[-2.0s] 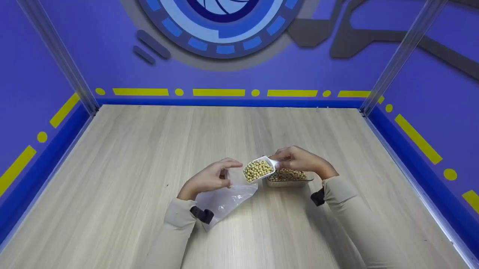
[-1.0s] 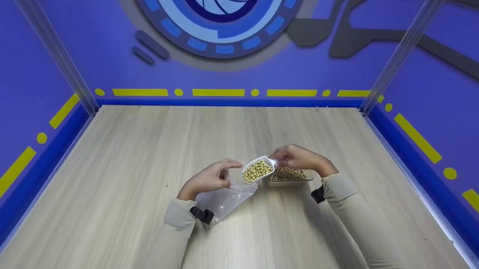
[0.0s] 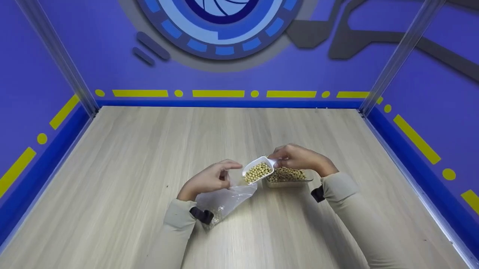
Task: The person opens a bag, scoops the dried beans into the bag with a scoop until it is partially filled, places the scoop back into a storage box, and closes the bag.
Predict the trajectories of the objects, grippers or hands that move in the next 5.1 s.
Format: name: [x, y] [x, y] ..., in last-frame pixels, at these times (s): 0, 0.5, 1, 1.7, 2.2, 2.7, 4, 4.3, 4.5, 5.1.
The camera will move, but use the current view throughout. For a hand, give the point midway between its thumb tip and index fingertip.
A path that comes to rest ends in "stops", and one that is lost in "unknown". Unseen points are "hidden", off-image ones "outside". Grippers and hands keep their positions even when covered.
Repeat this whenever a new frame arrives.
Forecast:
white plastic scoop: [259, 170] [259, 169] [259, 169] [259, 168] [260, 167] [269, 161] [302, 159] stops
right hand: [274, 166] [274, 167] [273, 167] [274, 165] [275, 165] [284, 161] [315, 158] stops

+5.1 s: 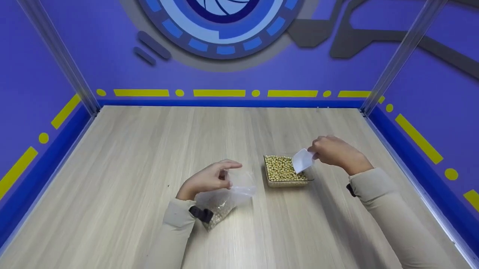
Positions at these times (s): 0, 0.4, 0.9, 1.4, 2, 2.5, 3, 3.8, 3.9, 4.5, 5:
white plastic scoop: [303, 160] [301, 162] [300, 164] [299, 164] [296, 165] [295, 165] [293, 166] stops
right hand: [316, 159] [313, 161] [311, 166] [311, 166] [307, 165] [306, 165] [305, 165] stops

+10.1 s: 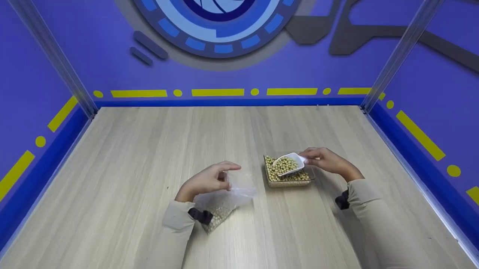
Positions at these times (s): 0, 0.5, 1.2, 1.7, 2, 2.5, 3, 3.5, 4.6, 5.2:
white plastic scoop: [290, 164] [290, 164] [290, 162] [291, 159] [288, 157] [281, 159] [271, 163] [264, 167] [258, 170] [258, 170]
right hand: [301, 163] [302, 162] [303, 162] [303, 159] [300, 157] [293, 158] [284, 161] [278, 165] [272, 167] [273, 166]

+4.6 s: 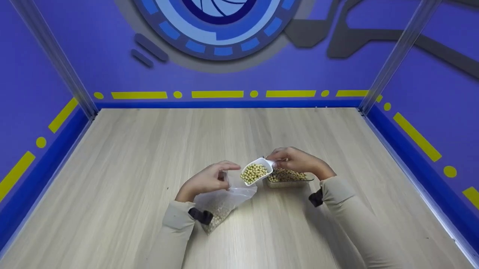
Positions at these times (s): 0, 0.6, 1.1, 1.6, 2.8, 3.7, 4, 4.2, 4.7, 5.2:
white plastic scoop: [257, 170] [258, 171] [258, 171] [258, 171] [258, 171] [267, 165] [278, 161] [287, 159] [300, 160] [305, 161]
right hand: [272, 167] [272, 167] [272, 166] [272, 165] [271, 166] [282, 162] [293, 160] [302, 158] [314, 158] [319, 159]

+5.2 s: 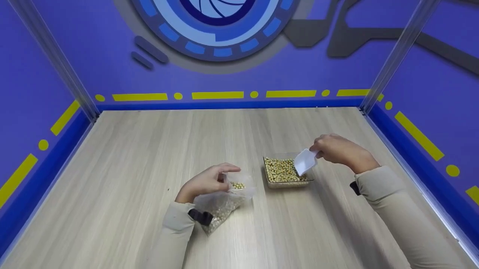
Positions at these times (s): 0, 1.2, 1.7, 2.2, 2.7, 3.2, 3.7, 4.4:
white plastic scoop: [305, 161] [303, 166] [302, 167] [301, 166] [300, 167] [299, 167] [294, 168] [292, 167]
right hand: [319, 159] [314, 164] [313, 166] [312, 166] [312, 167] [311, 167] [307, 169] [305, 170]

